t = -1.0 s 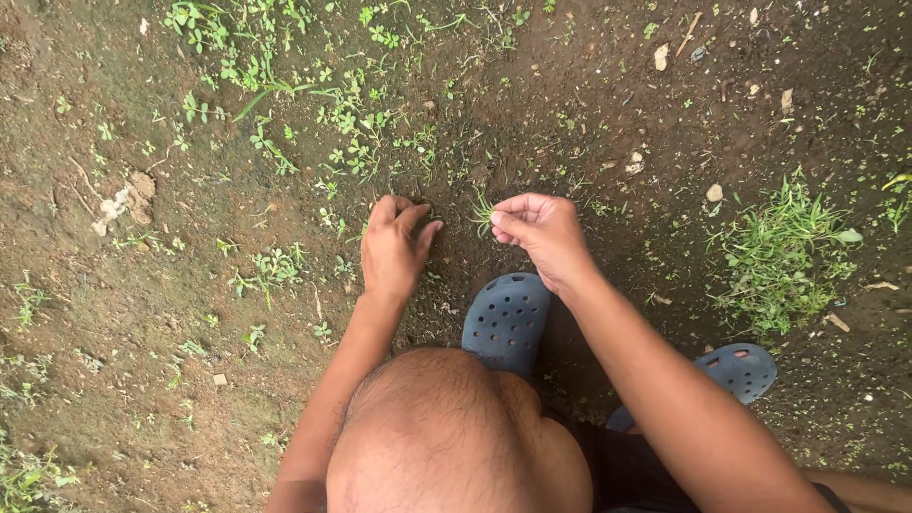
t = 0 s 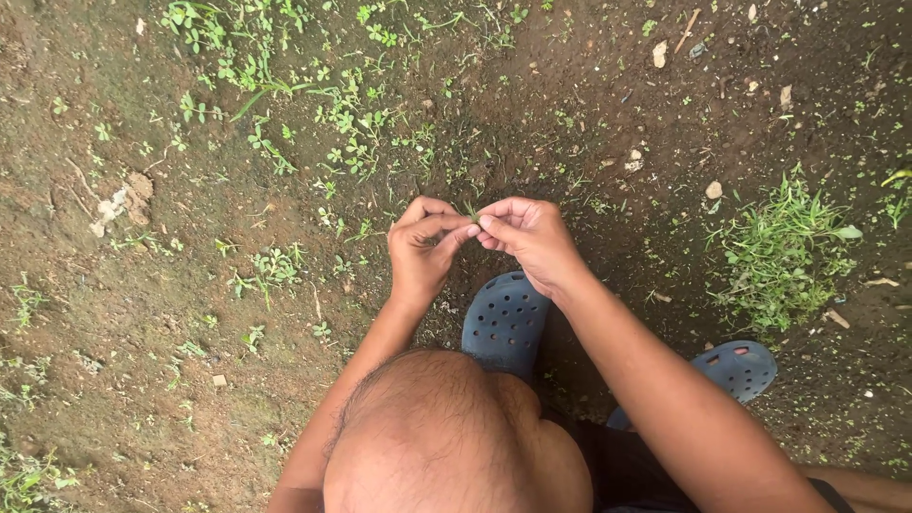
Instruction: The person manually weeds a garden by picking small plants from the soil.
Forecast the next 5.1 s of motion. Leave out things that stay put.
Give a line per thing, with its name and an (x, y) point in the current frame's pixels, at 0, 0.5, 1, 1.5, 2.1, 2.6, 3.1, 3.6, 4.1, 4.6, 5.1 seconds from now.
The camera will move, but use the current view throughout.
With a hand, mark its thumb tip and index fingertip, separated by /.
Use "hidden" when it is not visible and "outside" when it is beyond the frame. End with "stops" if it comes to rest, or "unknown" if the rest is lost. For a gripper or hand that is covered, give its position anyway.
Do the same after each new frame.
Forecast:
left hand: (475, 230)/(471, 220) (403, 216)/(393, 208) (410, 213)/(405, 207) (404, 206)/(400, 211) (468, 235)/(465, 225) (385, 225)/(378, 215) (391, 219)/(389, 217) (459, 230)/(457, 224) (471, 231)/(462, 223) (427, 181)/(416, 166) (422, 170)/(415, 175)
right hand: (486, 217)/(480, 216) (482, 233)/(481, 228) (483, 229)/(485, 226) (480, 230)/(482, 226) (481, 223)/(478, 222) (468, 229)/(469, 223) (469, 230)/(471, 224) (475, 219)/(473, 213) (481, 221)/(478, 218) stops

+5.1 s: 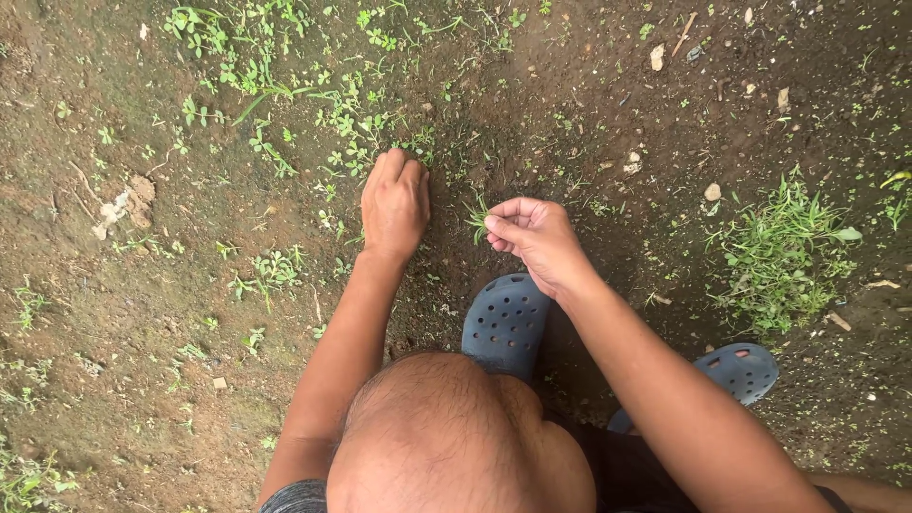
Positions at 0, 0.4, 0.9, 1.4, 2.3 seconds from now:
left hand: (425, 172)/(417, 178) (441, 185)/(439, 185) (478, 226)/(474, 215) (420, 184)/(414, 168) (476, 209)/(471, 206)
right hand: (489, 220)/(490, 217) (494, 211)/(493, 209) (491, 219)/(492, 217) (492, 220)/(494, 218) (505, 210)/(506, 208)

